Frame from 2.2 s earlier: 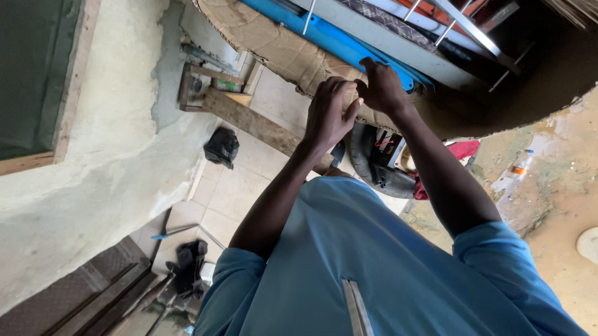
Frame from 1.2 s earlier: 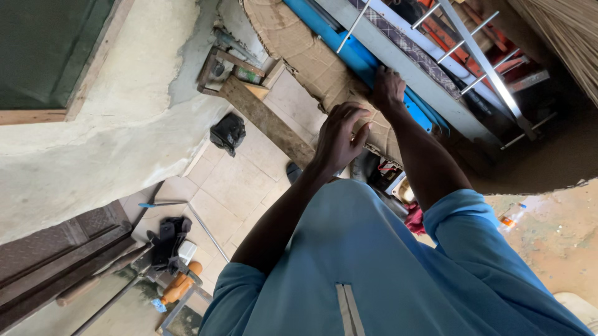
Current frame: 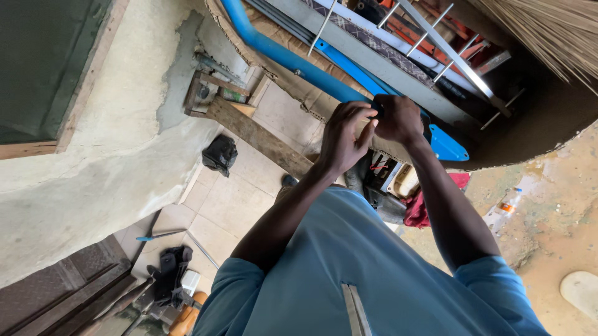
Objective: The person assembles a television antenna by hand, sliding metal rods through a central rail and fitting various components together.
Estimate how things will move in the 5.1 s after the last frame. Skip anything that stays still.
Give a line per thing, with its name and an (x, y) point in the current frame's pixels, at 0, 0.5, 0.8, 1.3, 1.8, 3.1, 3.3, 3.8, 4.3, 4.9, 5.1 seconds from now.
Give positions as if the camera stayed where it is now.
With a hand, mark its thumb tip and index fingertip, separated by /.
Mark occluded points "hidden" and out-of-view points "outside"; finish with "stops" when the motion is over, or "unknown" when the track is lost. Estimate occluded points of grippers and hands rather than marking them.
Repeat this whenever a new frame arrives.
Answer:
curved blue metal pipe with bracket: (299, 68) (237, 128) (128, 219) (57, 282) outside outside outside outside outside outside outside
left hand: (373, 123)/(371, 114) (332, 127)/(324, 123) (280, 147)/(272, 119) (232, 199)/(229, 182) (236, 250)/(225, 232) outside outside outside outside outside outside
right hand: (377, 121)/(377, 110) (351, 163)/(358, 149) (309, 192)/(322, 190) (277, 216)/(283, 208) (267, 236)/(263, 222) outside outside outside outside outside outside

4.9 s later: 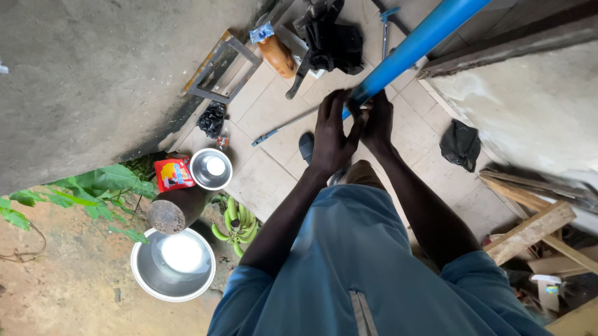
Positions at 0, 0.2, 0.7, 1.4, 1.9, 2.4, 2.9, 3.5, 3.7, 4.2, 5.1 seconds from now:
curved blue metal pipe with bracket: (402, 58) (393, 39) (379, 58) (359, 71) (345, 73) (340, 73) (350, 51) stops
left hand: (363, 118)/(346, 89) (352, 110)/(339, 91) (365, 97)/(356, 87) (362, 94)/(356, 88) (352, 95)/(347, 89) (351, 92)/(346, 86) (359, 84)/(354, 77) (397, 60)/(392, 51) (414, 51)/(408, 41) (427, 54)/(425, 44) (437, 143)/(441, 137)
right hand: (348, 103)/(361, 90) (349, 74)/(359, 72) (369, 71)/(370, 70) (358, 66)/(358, 71) (340, 69)/(340, 69) (342, 74)/(340, 73) (357, 73)/(356, 73) (400, 55)/(395, 51) (419, 38)/(413, 36) (454, 39)/(448, 38) (443, 161)/(444, 152)

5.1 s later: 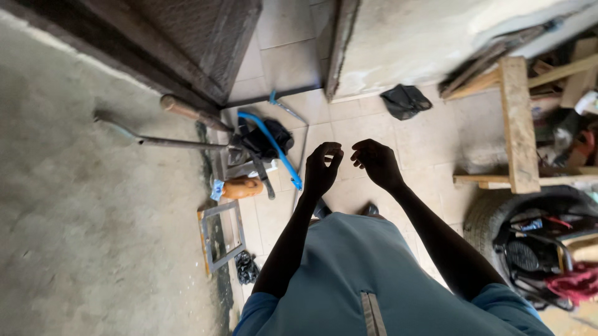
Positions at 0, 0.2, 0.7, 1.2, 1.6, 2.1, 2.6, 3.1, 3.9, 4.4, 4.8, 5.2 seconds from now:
left hand: (341, 152)/(340, 146) (376, 156)/(374, 150) (474, 200)/(470, 195) (543, 229)/(541, 223) (589, 231)/(587, 226) outside outside outside outside outside outside outside
right hand: (359, 154)/(354, 149) (395, 164)/(390, 156) (484, 214)/(483, 204) (544, 248)/(545, 240) (593, 248)/(592, 243) outside outside outside outside outside outside outside

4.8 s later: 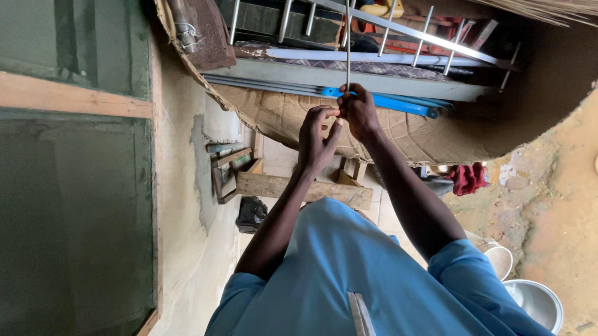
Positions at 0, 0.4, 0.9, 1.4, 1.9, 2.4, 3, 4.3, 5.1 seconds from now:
thin silver metal rod: (349, 47) (370, 68) (365, 95) (391, 141) (372, 220) (350, 335) outside outside outside
left hand: (340, 121)/(336, 112) (354, 127)/(353, 119) (384, 140)/(380, 130) (429, 200)/(428, 193) (420, 240)/(413, 232) (393, 317)/(388, 312) outside outside outside
right hand: (344, 96)/(341, 90) (372, 127)/(369, 134) (388, 164)/(385, 178) (416, 212)/(410, 200) (420, 240)/(415, 236) (403, 310)/(398, 302) outside outside outside

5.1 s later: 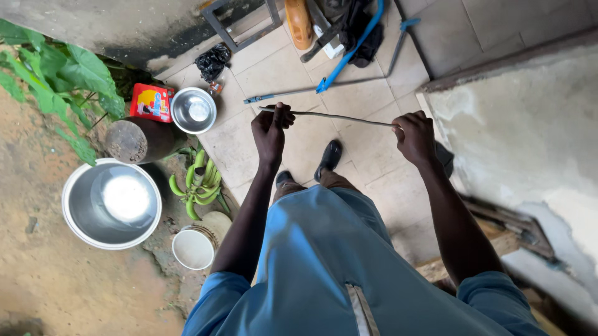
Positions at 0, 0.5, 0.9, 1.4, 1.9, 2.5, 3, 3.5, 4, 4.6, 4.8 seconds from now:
thin silver metal rod: (329, 116) (319, 77) (301, 53) (301, 70) (309, 69) stops
left hand: (279, 103)/(289, 110) (269, 73)/(276, 81) (277, 70)/(280, 75) (308, 89)/(309, 91) (305, 91)/(306, 91) (319, 83)/(320, 83) (325, 57)/(326, 60) (341, 43)/(341, 45) (345, 49)/(348, 48) (357, 119)/(357, 120) (360, 158)/(358, 158)
right hand: (395, 129)/(395, 125) (392, 87)/(388, 82) (360, 82)/(356, 77) (338, 94)/(336, 88) (337, 88)/(335, 86) (339, 87)/(339, 81) (338, 61)/(338, 51) (369, 32)/(370, 22) (369, 42)/(372, 38) (367, 141)/(371, 138) (362, 180)/(368, 177)

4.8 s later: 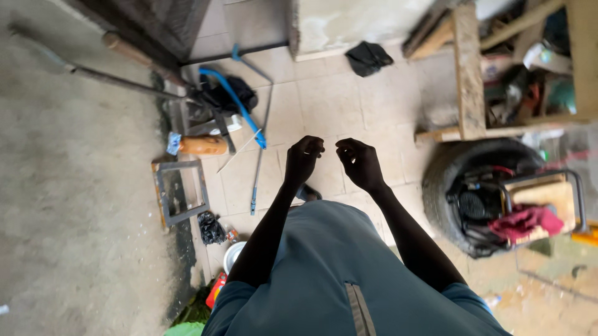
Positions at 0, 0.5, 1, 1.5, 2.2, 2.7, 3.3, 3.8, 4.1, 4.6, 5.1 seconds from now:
left hand: (321, 143)/(321, 144) (389, 197)/(391, 196) (447, 216)/(447, 216) (469, 185)/(466, 185) (535, 139)/(531, 139) (579, 119)/(573, 121) outside outside outside outside outside
right hand: (339, 149)/(338, 143) (410, 210)/(409, 205) (466, 239)/(468, 234) (479, 207)/(482, 201) (549, 162)/(550, 157) (597, 142)/outside outside outside outside outside outside

